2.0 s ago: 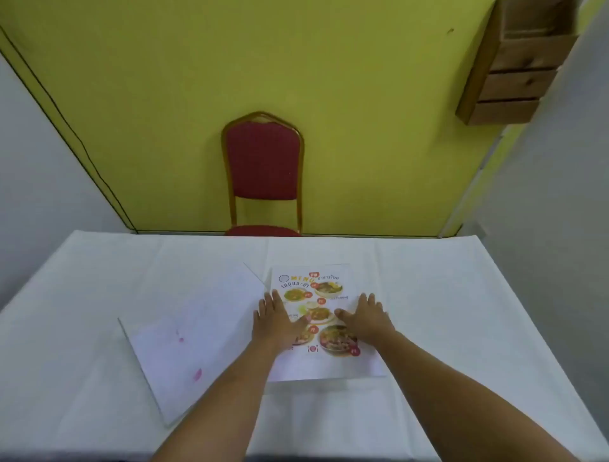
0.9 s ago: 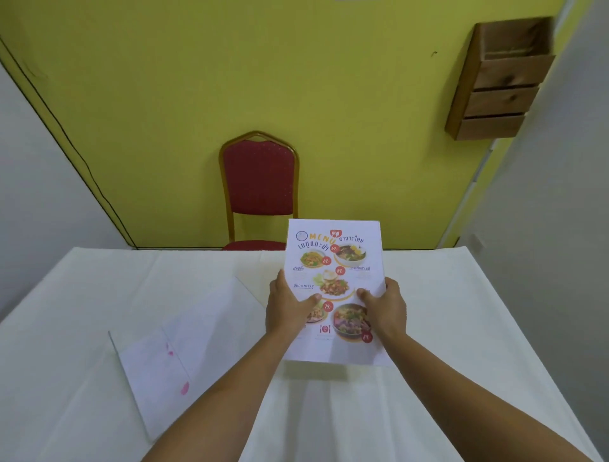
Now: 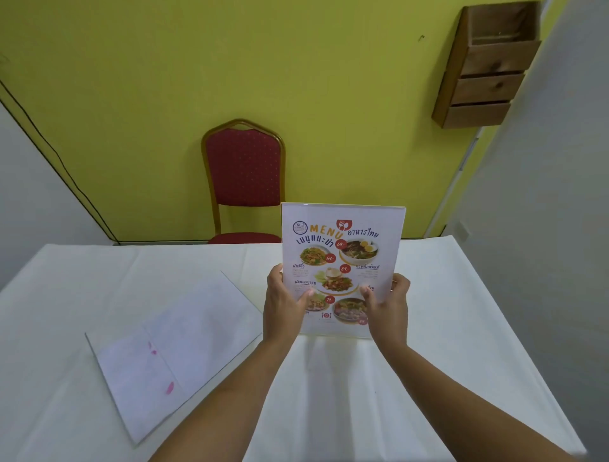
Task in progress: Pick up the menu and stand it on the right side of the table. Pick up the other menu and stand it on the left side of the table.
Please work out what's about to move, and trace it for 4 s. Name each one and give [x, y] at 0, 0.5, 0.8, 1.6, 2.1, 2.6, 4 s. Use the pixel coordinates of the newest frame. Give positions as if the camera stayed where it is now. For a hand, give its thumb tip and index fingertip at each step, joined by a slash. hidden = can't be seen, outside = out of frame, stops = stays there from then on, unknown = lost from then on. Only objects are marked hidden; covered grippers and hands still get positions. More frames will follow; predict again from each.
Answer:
Chinese food menu stand: [177, 348] [177, 348] [177, 348] [183, 345] [184, 346] [180, 343] [127, 252]
left hand: [312, 290]/[283, 267] [306, 296]/[281, 267] [300, 306]/[278, 268] [186, 320]/[175, 295] [166, 317]/[156, 309] [158, 308]/[145, 310] [125, 226]/[118, 209]
right hand: [365, 287]/[385, 279] [365, 295]/[384, 286] [363, 303]/[385, 292] [218, 359]/[261, 334] [188, 375]/[231, 346] [180, 374]/[239, 350] [168, 280]/[169, 261]

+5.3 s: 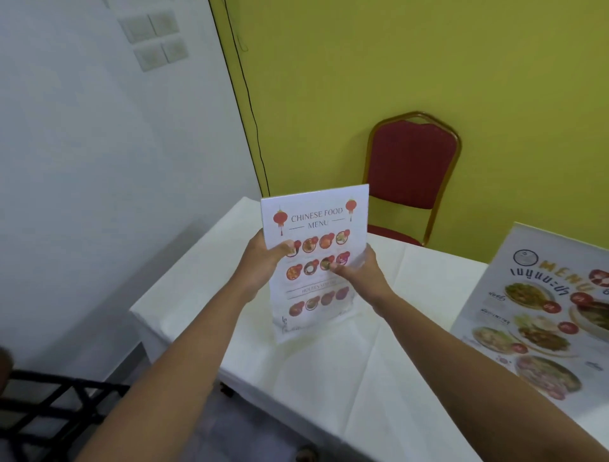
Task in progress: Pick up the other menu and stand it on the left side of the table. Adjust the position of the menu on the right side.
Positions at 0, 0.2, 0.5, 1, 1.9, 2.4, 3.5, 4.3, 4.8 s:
Chinese food menu stand: [317, 263] [299, 265] [303, 255] [352, 258] [358, 265] [338, 252] [246, 189] [242, 189] [244, 195]
left hand: [292, 241]/[292, 229] [272, 244]/[265, 234] [269, 233]/[261, 225] [323, 228]/[316, 219] [339, 286]/[316, 254] [315, 272]/[303, 263] [218, 211]/[219, 208] [219, 216]/[199, 210] [271, 246]/[255, 230]
right hand: [324, 262]/[350, 248] [324, 270]/[343, 267] [328, 263]/[346, 265] [383, 275]/[398, 278] [372, 299]/[409, 279] [369, 279]/[383, 268] [264, 200]/[274, 197] [269, 202]/[295, 194] [316, 254]/[337, 238]

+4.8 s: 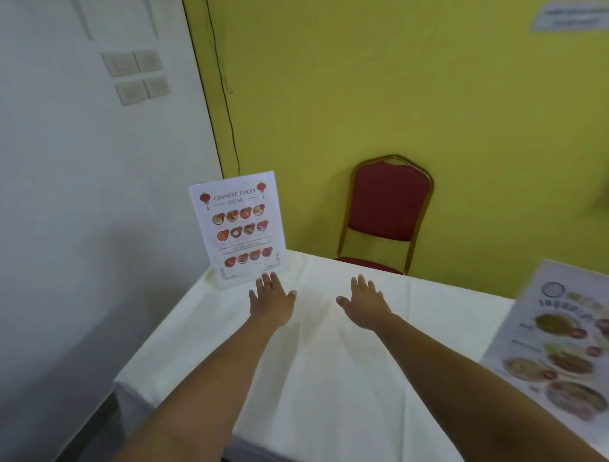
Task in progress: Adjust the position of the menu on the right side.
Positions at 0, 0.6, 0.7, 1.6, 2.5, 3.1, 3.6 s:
Thai food menu stand: [572, 351] [572, 351] [572, 351] [580, 353] outside outside outside
left hand: [290, 289]/[269, 272] [459, 361]/[429, 328] [478, 366]/[447, 332] [508, 373]/[495, 336] outside outside [605, 332]/[582, 305]
right hand: [340, 295]/[355, 277] [511, 408]/[531, 385] [539, 417]/[559, 398] [607, 393]/outside outside outside outside

